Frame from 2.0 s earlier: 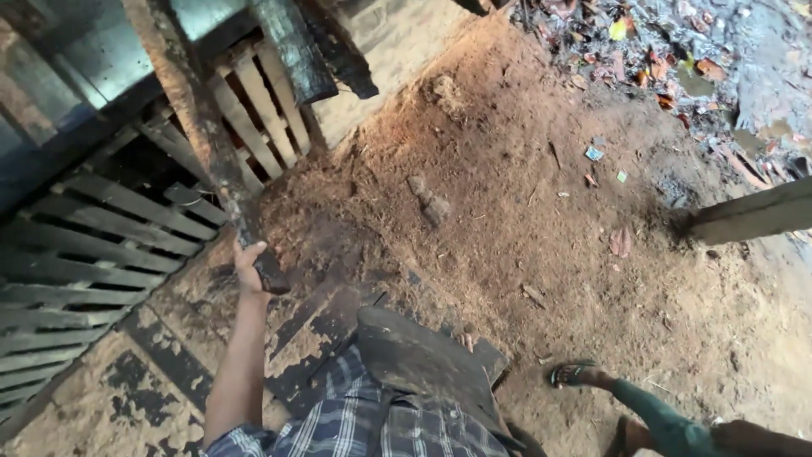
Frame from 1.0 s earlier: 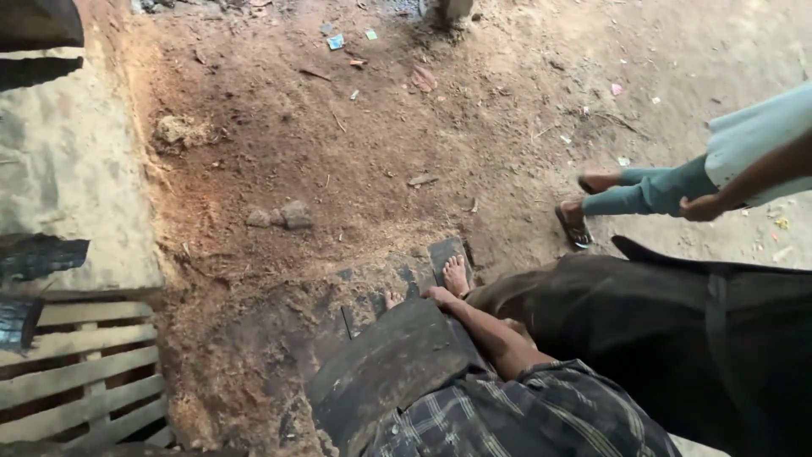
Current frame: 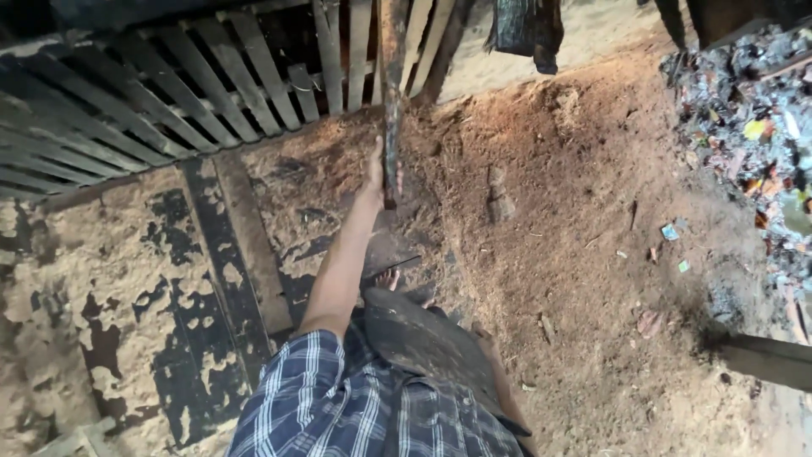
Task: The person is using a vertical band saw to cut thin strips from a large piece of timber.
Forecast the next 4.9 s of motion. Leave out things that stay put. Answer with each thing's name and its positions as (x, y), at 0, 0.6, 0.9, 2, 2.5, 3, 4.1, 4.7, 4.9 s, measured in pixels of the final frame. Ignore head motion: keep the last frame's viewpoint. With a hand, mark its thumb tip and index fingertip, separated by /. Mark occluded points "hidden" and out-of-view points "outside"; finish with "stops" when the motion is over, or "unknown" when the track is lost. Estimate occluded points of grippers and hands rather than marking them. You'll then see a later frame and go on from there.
thick bark-edged timber slab: (392, 83) (402, 146) (395, 186) (363, 297) (389, 262) (357, 294) (327, 323) stops
left hand: (373, 138)/(394, 168) (380, 218)/(402, 244) (385, 286)/(405, 307) (410, 437)/outside (425, 417)/(449, 441) (405, 424)/(432, 454) (375, 453)/outside (375, 454)/outside (373, 452)/outside
right hand: (469, 334)/(470, 329) (464, 340)/(463, 340) (460, 284)/(453, 288) (378, 338)/(373, 306) (423, 326)/(414, 312) (365, 307)/(371, 287) (315, 351)/(342, 307) (316, 355)/(334, 305) (318, 348)/(341, 301)

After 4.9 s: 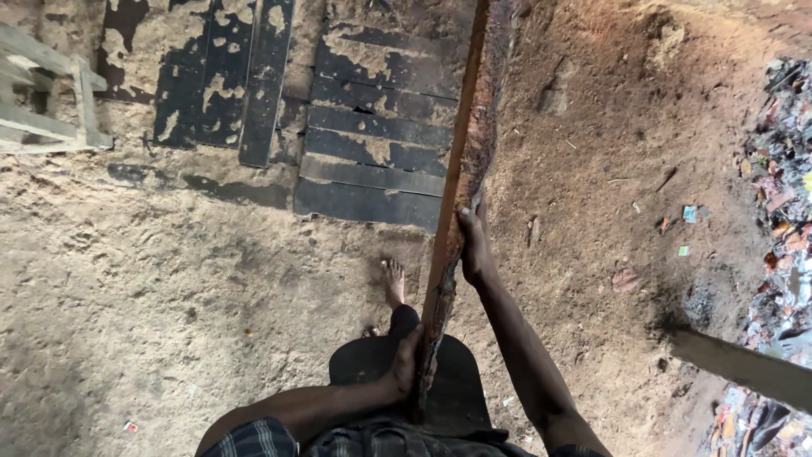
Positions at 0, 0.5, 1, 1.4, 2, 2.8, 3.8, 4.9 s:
thick bark-edged timber slab: (462, 197) (462, 185) (459, 185) (458, 180) (458, 173) (461, 162) (472, 153) (482, 121)
left hand: (415, 326)/(430, 356) (413, 321)/(428, 355) (410, 325)/(423, 359) (407, 323)/(421, 355) (405, 318)/(420, 344) (403, 304)/(416, 332) (407, 293)/(417, 318) (413, 262)/(426, 285)
right hand: (464, 211)/(486, 188) (463, 207)/(485, 190) (456, 210)/(478, 193) (454, 208)/(476, 193) (454, 201)/(477, 187) (428, 190)/(494, 157) (448, 190)/(512, 139) (463, 155)/(527, 101)

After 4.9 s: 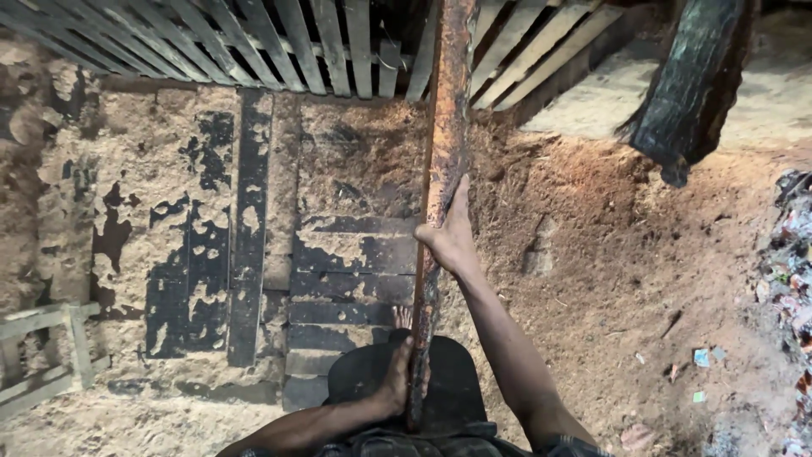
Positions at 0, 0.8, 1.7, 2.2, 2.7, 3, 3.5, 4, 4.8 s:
thick bark-edged timber slab: (440, 197) (441, 186) (444, 167) (453, 150) (451, 133) (449, 142) (449, 118) (442, 88) (465, 38)
left hand: (405, 339)/(424, 359) (411, 342)/(405, 308) (427, 349)/(405, 287) (429, 336)/(409, 274) (432, 320)/(410, 262) (443, 316)/(412, 253) (439, 275)/(413, 211) (431, 234)/(408, 167) (450, 155)/(434, 92)
right hand: (420, 237)/(473, 175) (422, 230)/(473, 170) (419, 208)/(477, 149) (425, 196)/(479, 128) (422, 179)/(484, 125) (402, 226)/(467, 174) (417, 197)/(468, 142) (413, 154)/(458, 99) (438, 73)/(485, 28)

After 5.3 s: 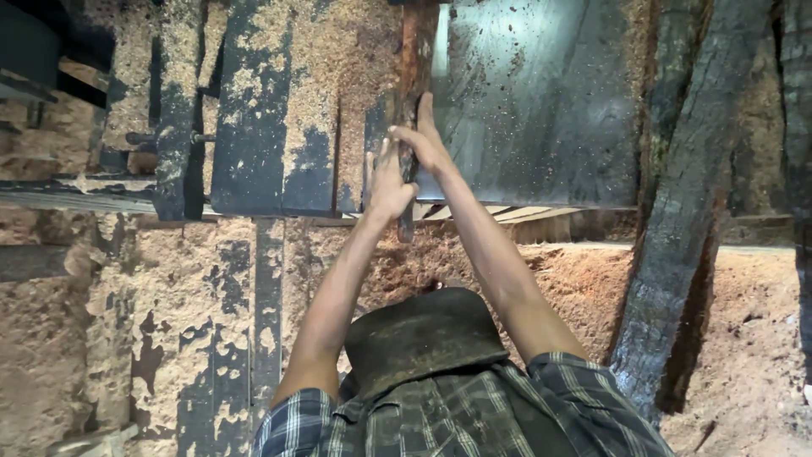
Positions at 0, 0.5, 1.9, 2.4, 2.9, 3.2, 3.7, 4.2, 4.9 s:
thick bark-edged timber slab: (412, 102) (431, 93) hidden hidden hidden hidden hidden hidden hidden
thin dark-faced plank: (685, 203) (685, 203) (685, 203) (757, 168) (589, 167) (525, 273) (454, 349) (418, 380) (399, 333)
left hand: (413, 189)/(397, 138) (432, 149)/(418, 96) (550, 253)/(536, 205) (462, 324)/(463, 306) (430, 298)/(424, 281) (480, 356)/(481, 350) outside outside outside
right hand: (393, 134)/(434, 93) (420, 174)/(441, 149) (692, 322)/(749, 329) (705, 218)/(751, 181) (551, 215)/(568, 198) (484, 314)/(518, 277) (443, 340)/(470, 301) (418, 343)/(435, 286) (405, 285)/(431, 237)

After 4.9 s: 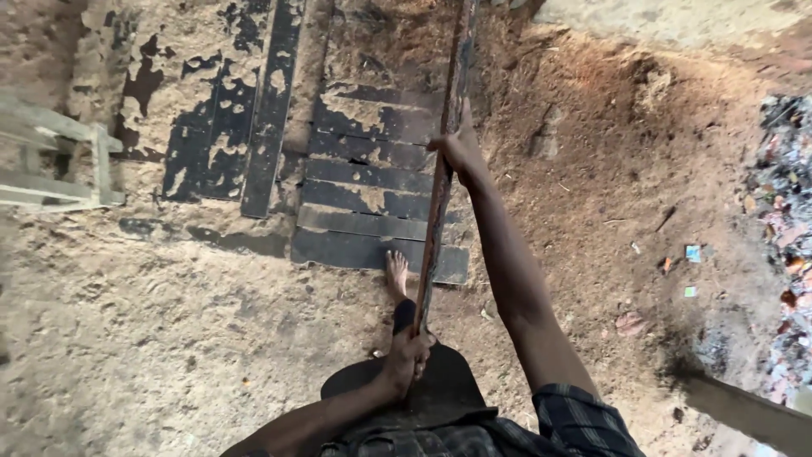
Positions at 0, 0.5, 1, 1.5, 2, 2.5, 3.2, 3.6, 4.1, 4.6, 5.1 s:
thin dark-faced plank: (445, 165) (445, 156) (453, 134) (461, 114) (457, 109) (461, 94) (473, 78) (470, 70) (476, 58) (477, 51) (477, 47)
left hand: (429, 338)/(425, 342) (428, 335)/(420, 339) (430, 325)/(422, 330) (426, 316)/(419, 320) (425, 309)/(420, 313) (432, 299)/(424, 299) (435, 289)/(428, 289) (432, 284)/(427, 285) (433, 276)/(428, 276) (435, 264)/(429, 265) (437, 258)/(432, 259)
right hand: (432, 145)/(471, 96) (424, 133)/(472, 96) (436, 130)/(476, 82) (443, 122)/(485, 74) (439, 114)/(482, 63) (440, 101)/(482, 48) (454, 84)/(501, 23) (449, 77)/(494, 23) (453, 70)/(502, 11) (462, 57)/(503, 4) (458, 50)/outside

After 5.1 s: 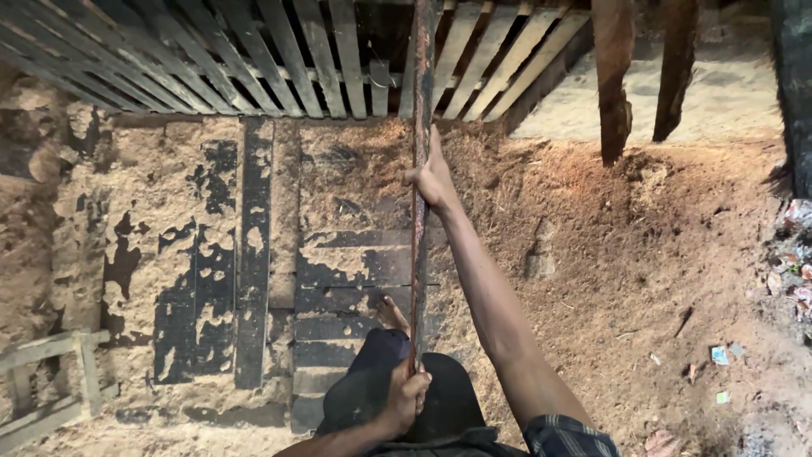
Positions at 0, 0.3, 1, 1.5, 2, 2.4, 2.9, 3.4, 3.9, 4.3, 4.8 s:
thin dark-faced plank: (420, 184) (423, 180) (422, 177) (424, 170) (428, 164) (430, 160) (413, 169) (405, 191) (430, 158) (439, 77) hidden
thin brown tapered wood strip: (613, 79) (613, 79) (613, 79) (613, 79) (613, 79) (613, 79) (613, 79) (613, 79) (613, 79) (613, 79) (545, 221)
left hand: (425, 374)/(421, 375) (427, 371)/(422, 372) (427, 366)/(423, 367) (424, 358)/(420, 358) (429, 345)/(425, 349) (430, 340)/(424, 340) (413, 339)/(411, 338) (419, 339)/(398, 303) (417, 262)/(403, 216) (442, 149)/(424, 99) (459, 237)/(469, 243)
right hand: (407, 179)/(439, 123) (410, 176)/(440, 120) (407, 170)/(437, 108) (410, 163)/(445, 101) (416, 151)/(450, 92) (417, 142)/(452, 85) (377, 243)/(426, 200) (383, 237)/(414, 208) (429, 190)/(462, 163) (626, 265)/(659, 256) (472, 185)/(479, 178)

